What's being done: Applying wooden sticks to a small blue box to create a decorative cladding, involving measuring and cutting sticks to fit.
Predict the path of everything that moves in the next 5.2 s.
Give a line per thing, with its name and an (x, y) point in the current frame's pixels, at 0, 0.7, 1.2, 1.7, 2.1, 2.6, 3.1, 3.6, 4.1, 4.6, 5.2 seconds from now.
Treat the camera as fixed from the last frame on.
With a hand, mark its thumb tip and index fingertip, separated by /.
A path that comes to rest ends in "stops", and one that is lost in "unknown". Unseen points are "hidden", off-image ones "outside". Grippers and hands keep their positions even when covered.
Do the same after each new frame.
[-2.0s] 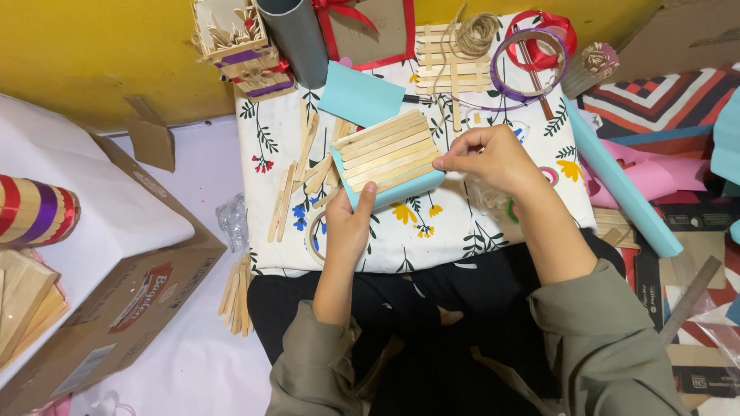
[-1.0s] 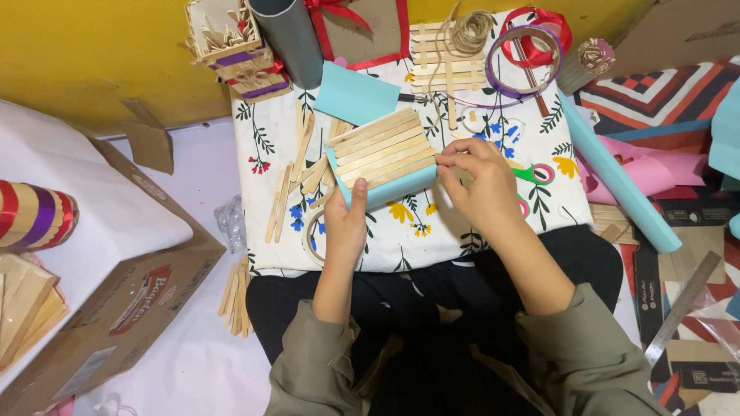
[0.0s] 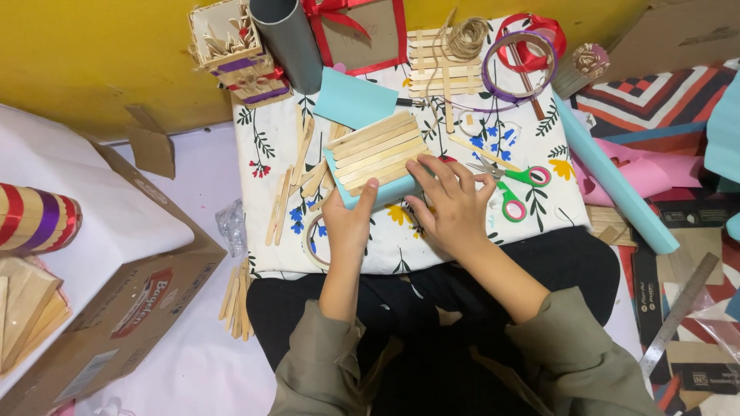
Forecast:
left hand: (373, 183)/(360, 176) (376, 189)/(361, 179) (386, 193)/(370, 184) (389, 192)/(370, 182) (386, 189)/(366, 179) (385, 186)/(364, 176) (348, 159)/(360, 173) (349, 152)/(356, 166) (347, 150)/(355, 163) (313, 194)/(306, 182) (307, 285)/(300, 280)
right hand: (404, 193)/(405, 161) (438, 168)/(439, 140) (420, 173)/(428, 152) (388, 184)/(423, 148) (418, 169)/(427, 145) (390, 181)/(401, 141) (379, 189)/(393, 137) (379, 183)/(400, 132) (398, 178)/(430, 115) (507, 218)/(522, 201) (459, 261)/(460, 251)

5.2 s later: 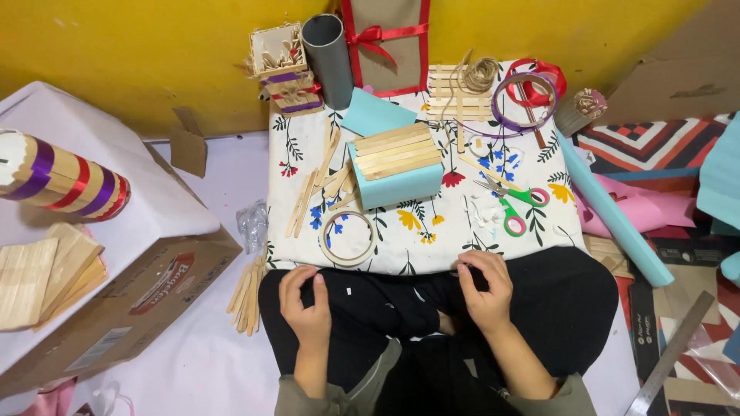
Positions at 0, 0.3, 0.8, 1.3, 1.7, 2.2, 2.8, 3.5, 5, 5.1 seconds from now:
wooden craft stick: hidden hidden hidden hidden (325, 129) (300, 147) (342, 218) (404, 234) stops
wooden craft stick: hidden hidden hidden hidden hidden (304, 153) (307, 169) stops
left hand: (319, 278)/(315, 272) (312, 203)/(305, 193) (310, 160)/(312, 164) (334, 164)/(322, 162) (320, 154)/(316, 152) (293, 167)/(281, 150) (316, 237)/(318, 236) (395, 183)/(380, 178) stops
right hand: (460, 268)/(462, 259) (468, 267)/(468, 257) (469, 264)/(469, 255) (468, 264)/(467, 255) (467, 264)/(467, 255) (468, 259)/(464, 253) (480, 254)/(476, 249) (433, 171)/(436, 156) stops

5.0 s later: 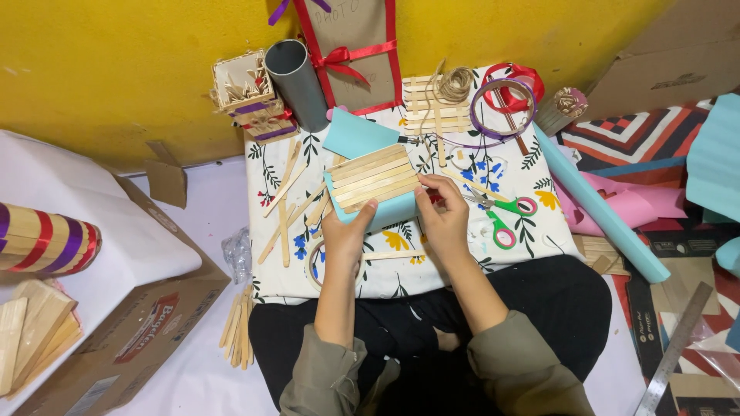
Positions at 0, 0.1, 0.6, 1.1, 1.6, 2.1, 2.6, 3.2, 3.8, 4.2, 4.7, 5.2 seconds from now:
white tape roll: (330, 263) (330, 263) (330, 263) (330, 263) (330, 263) (330, 263) (330, 263) (330, 263) (342, 287) (341, 282) (340, 295) (339, 289)
green-handled scissors: (496, 211) (496, 211) (496, 211) (496, 211) (496, 211) (496, 211) (496, 211) (496, 211) (496, 211) (496, 211) (504, 218) (526, 212)
wooden craft stick: (284, 233) (284, 233) (284, 233) (290, 238) (406, 286) (434, 267) (423, 273) (412, 271) stops
wooden craft stick: hidden hidden hidden hidden hidden (432, 272) (429, 271) (408, 243) stops
left hand: (376, 204)/(360, 200) (376, 204)/(359, 200) (367, 216)/(340, 204) (286, 262)/(283, 255) (394, 308)/(389, 299) (377, 282)/(375, 268) (395, 287)/(392, 283) (380, 280)/(377, 270) (364, 311)/(355, 295) (357, 306)/(356, 292) (327, 308)/(320, 291) (329, 299)/(329, 284)
right hand: (417, 187)/(415, 177) (419, 187)/(416, 177) (436, 177)/(440, 170) (482, 251)/(482, 245) (420, 276)/(419, 259) (470, 264)/(466, 261) (462, 270)/(461, 269) (434, 246)/(434, 242) (371, 296)/(370, 278) (392, 305)/(395, 303) (512, 243)/(519, 208) (543, 236)/(536, 203)

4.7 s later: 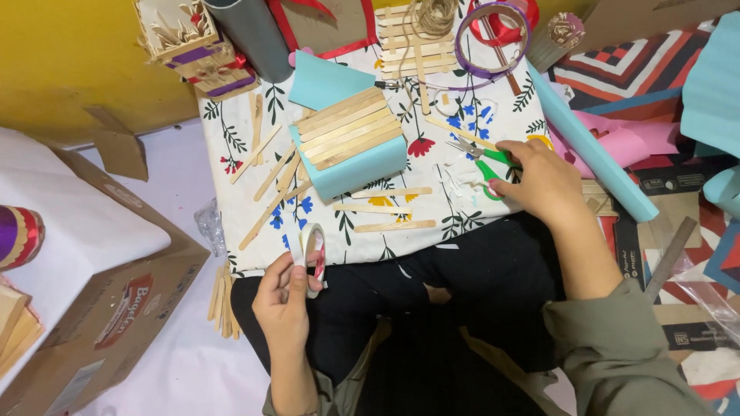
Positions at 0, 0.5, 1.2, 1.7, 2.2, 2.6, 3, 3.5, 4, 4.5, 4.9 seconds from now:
white tape roll: (312, 259) (311, 252) (319, 270) (318, 271) (321, 258) (268, 223) (278, 226) stops
green-handled scissors: (486, 161) (509, 152) (369, 282) (365, 283) (378, 285) (416, 273) (414, 282) (413, 293) (403, 301) (440, 263) (550, 244)
strip of white tape: hidden hidden (347, 238) (340, 245) (344, 245) (383, 251) (385, 254) (387, 287) (373, 265) (399, 262) (490, 223)
left hand: (301, 272)/(293, 256) (302, 263)/(301, 247) (328, 260)/(335, 261) (329, 263)/(337, 262) (313, 245)/(310, 229) (293, 236)/(285, 201) (356, 269)/(357, 269) (379, 289)/(375, 289) (369, 273)/(366, 264) (391, 277)/(392, 265) (367, 292)/(369, 283)
right hand: (495, 188)/(502, 149) (527, 178)/(520, 142) (363, 332)/(369, 281) (355, 335)/(360, 279) (373, 321)/(380, 264) (396, 312)/(406, 259) (414, 309)/(413, 261) (416, 324)/(411, 277) (386, 352)/(389, 302) (406, 275)/(420, 255) (485, 236)/(517, 231)

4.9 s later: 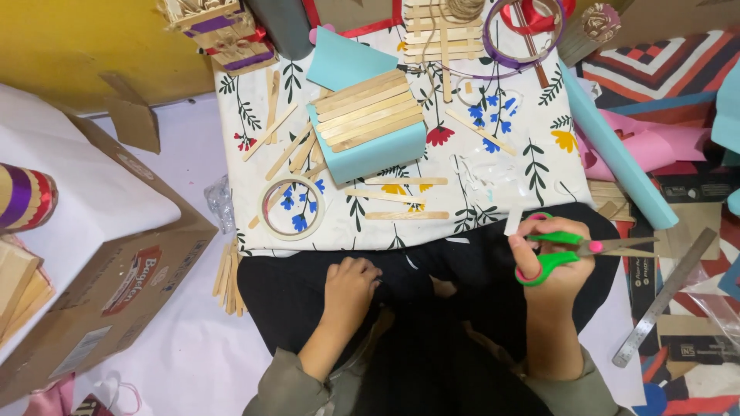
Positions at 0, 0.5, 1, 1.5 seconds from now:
green-handled scissors: (575, 248) (622, 257) (614, 260) (632, 260)
strip of white tape: (512, 222) (562, 222) (556, 226) (576, 222)
small white paper scrap: (458, 240) (477, 236) (495, 231) (411, 266)
left hand: (377, 281)/(379, 273) (465, 248)/(471, 235) (485, 233)/(495, 223) (398, 265)/(401, 260)
right hand: (507, 235)/(540, 233) (560, 245)/(594, 234) (556, 249)/(585, 239) (572, 240)/(604, 236)

